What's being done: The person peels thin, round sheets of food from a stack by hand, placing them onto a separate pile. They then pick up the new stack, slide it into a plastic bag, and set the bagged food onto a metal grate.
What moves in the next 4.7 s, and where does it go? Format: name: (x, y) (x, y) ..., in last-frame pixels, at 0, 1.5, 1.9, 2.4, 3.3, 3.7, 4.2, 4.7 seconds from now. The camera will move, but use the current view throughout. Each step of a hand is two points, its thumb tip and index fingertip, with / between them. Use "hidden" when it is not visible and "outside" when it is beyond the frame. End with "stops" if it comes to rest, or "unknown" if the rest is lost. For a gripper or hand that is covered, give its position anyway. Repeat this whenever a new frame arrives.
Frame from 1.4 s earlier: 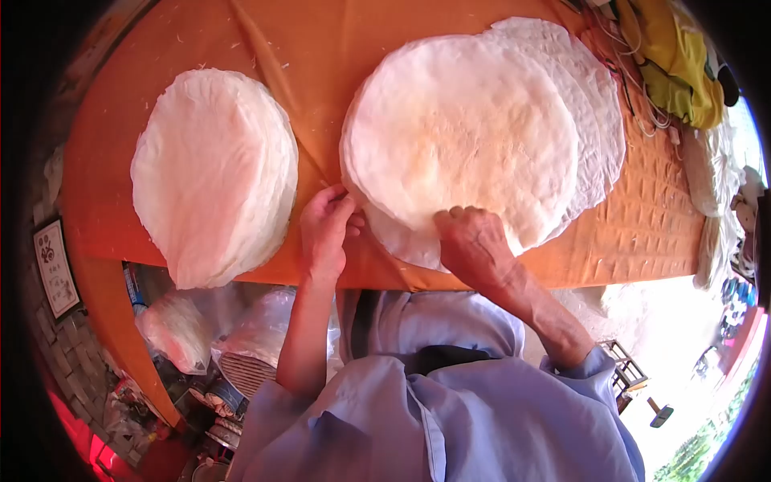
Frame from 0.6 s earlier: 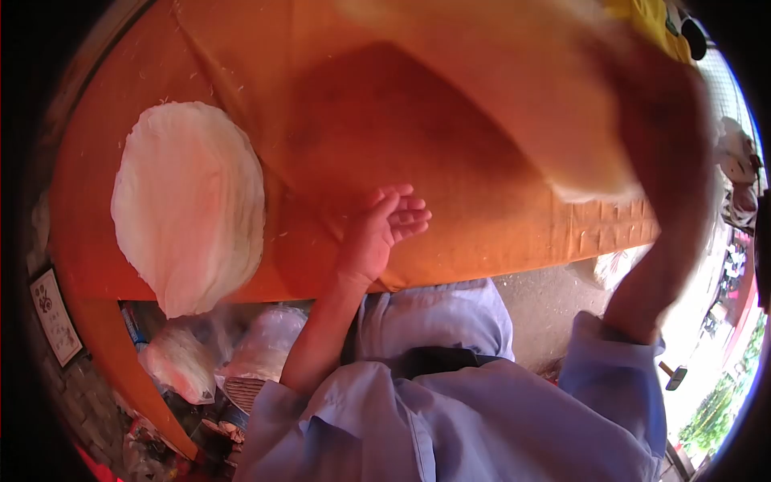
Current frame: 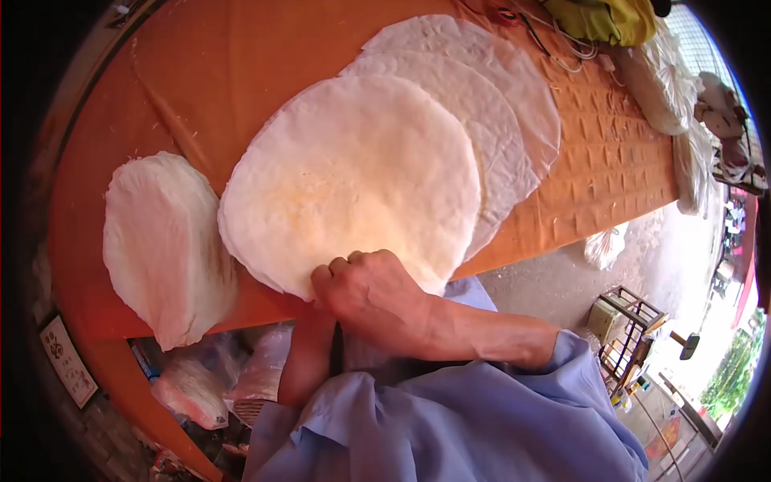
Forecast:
stack of thin round flatbread sheets: (352, 187) (397, 168) (415, 170) (414, 169) (407, 168) (276, 250) (410, 118) (430, 141)
left hand: (282, 250)/(311, 225) (324, 233)/(309, 209) (349, 241)/(334, 219) (342, 240)/(334, 224) (324, 248)/(306, 222) (299, 255)/(321, 228) (338, 236)/(353, 228) (358, 238)/(367, 236)
right hand: (337, 298)/(340, 287) (499, 150)/(500, 154) (510, 155)/(523, 144) (506, 143)/(520, 135) (520, 191)/(526, 177) (351, 127)/(334, 103) (506, 140)/(503, 132) (522, 188)/(519, 185)

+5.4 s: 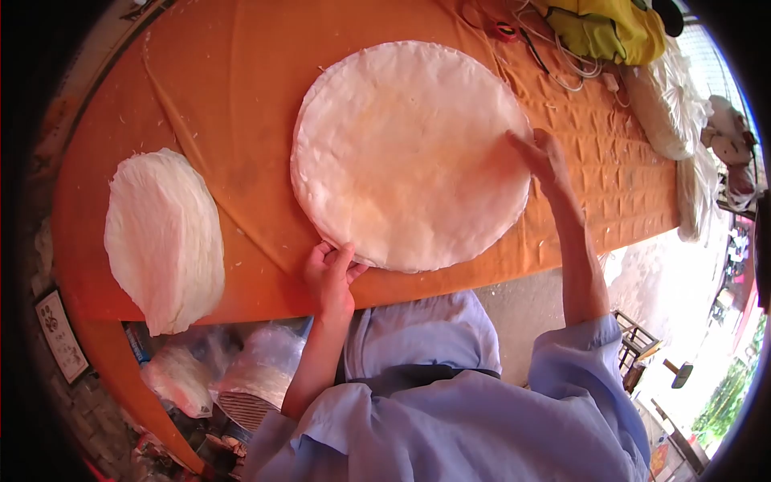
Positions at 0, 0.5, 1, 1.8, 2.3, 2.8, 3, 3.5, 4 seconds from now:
stack of thin round flatbread sheets: (411, 157) (408, 157) (408, 158) (301, 170) (341, 185) (156, 225) (94, 259) (149, 258) (179, 228)
left hand: (350, 243)/(343, 241) (344, 244)/(343, 240) (358, 274)/(368, 270) (284, 272)/(308, 240) (309, 262)/(300, 242) (110, 271)/(113, 251) (77, 316)/(75, 293) (139, 321)/(139, 319) (140, 322)/(127, 327)
right hand: (515, 133)/(520, 147) (508, 123)/(510, 131) (502, 114)/(497, 124) (431, 116)/(423, 107) (454, 161)/(432, 167) outside/(164, 3) unknown

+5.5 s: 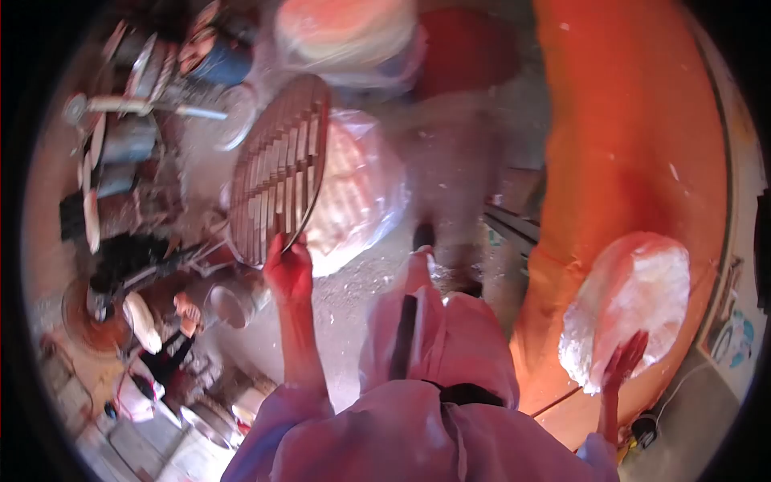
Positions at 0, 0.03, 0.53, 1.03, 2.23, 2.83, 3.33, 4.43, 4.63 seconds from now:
stack of thin round flatbread sheets: (629, 307) (629, 307) (629, 307) (641, 306) (625, 309) (586, 328) (584, 332) (298, 199) (288, 196)
round slatted metal grate: (278, 171) (281, 159) (612, 132) (608, 146) stops
left hand: (280, 239)/(284, 224) (279, 234)/(283, 216) (607, 185)/(596, 168) (623, 309)/(620, 270) (627, 286)/(621, 275) (578, 307)/(573, 289) (561, 312)/(561, 292) (238, 218)/(259, 213) (237, 218)/(258, 214)
right hand: (619, 348)/(639, 332) (619, 348)/(639, 333) (620, 343)/(640, 333) (644, 346)/(655, 327) (653, 335)/(648, 327) (622, 355)/(619, 344) (629, 372)/(625, 349) (331, 160)/(338, 150) (315, 160)/(317, 134)

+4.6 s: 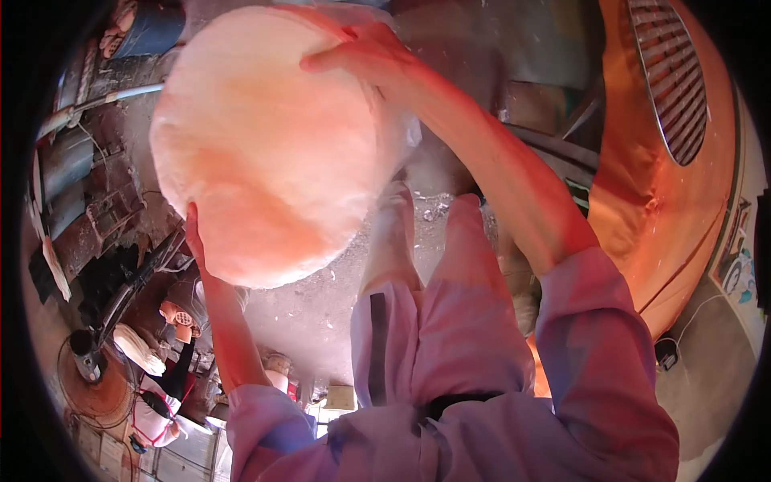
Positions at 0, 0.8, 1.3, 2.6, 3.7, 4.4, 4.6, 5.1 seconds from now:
clear plastic bag of flatbreads: (395, 133) (395, 133) (395, 127) (370, 129) (315, 88) (291, 85) (290, 80) (307, 117)
left hand: (194, 203)/(223, 185) (191, 195)/(217, 182) (200, 213)/(221, 191) (234, 280)/(228, 280) (148, 155)/(153, 160) (128, 178)/(135, 178) (132, 208)/(138, 201) (218, 259)/(185, 259)
right hand: (314, 67)/(309, 30) (338, 60)/(341, 37) (411, 91)/(406, 102) (415, 135)/(422, 139) outside outside outside (650, 120)/(620, 117)

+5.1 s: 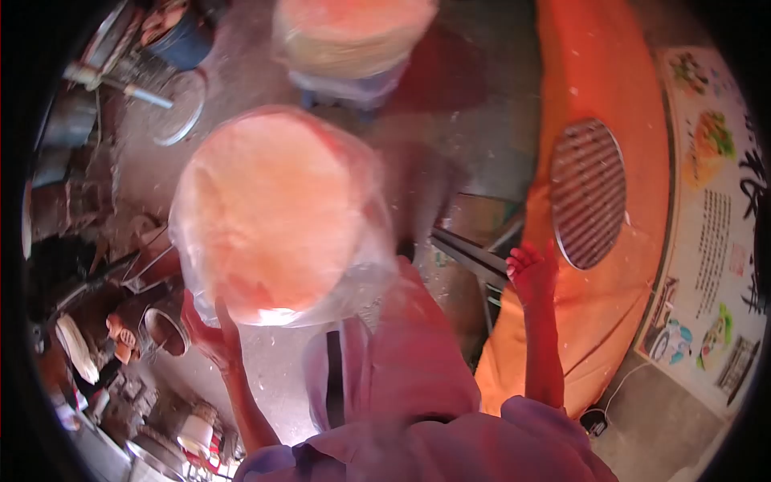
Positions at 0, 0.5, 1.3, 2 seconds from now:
round slatted metal grate: (588, 193) (594, 195) (267, 227) (269, 209)
clear plastic bag of flatbreads: (325, 235) (355, 229) stops
left hand: (220, 299)/(191, 290) (328, 281)/(304, 258) (239, 347)/(224, 343) (316, 240)/(283, 222)
right hand: (547, 242)/(524, 241) (578, 223)/(568, 216) (348, 249)/(352, 254) (573, 56)/(581, 48)

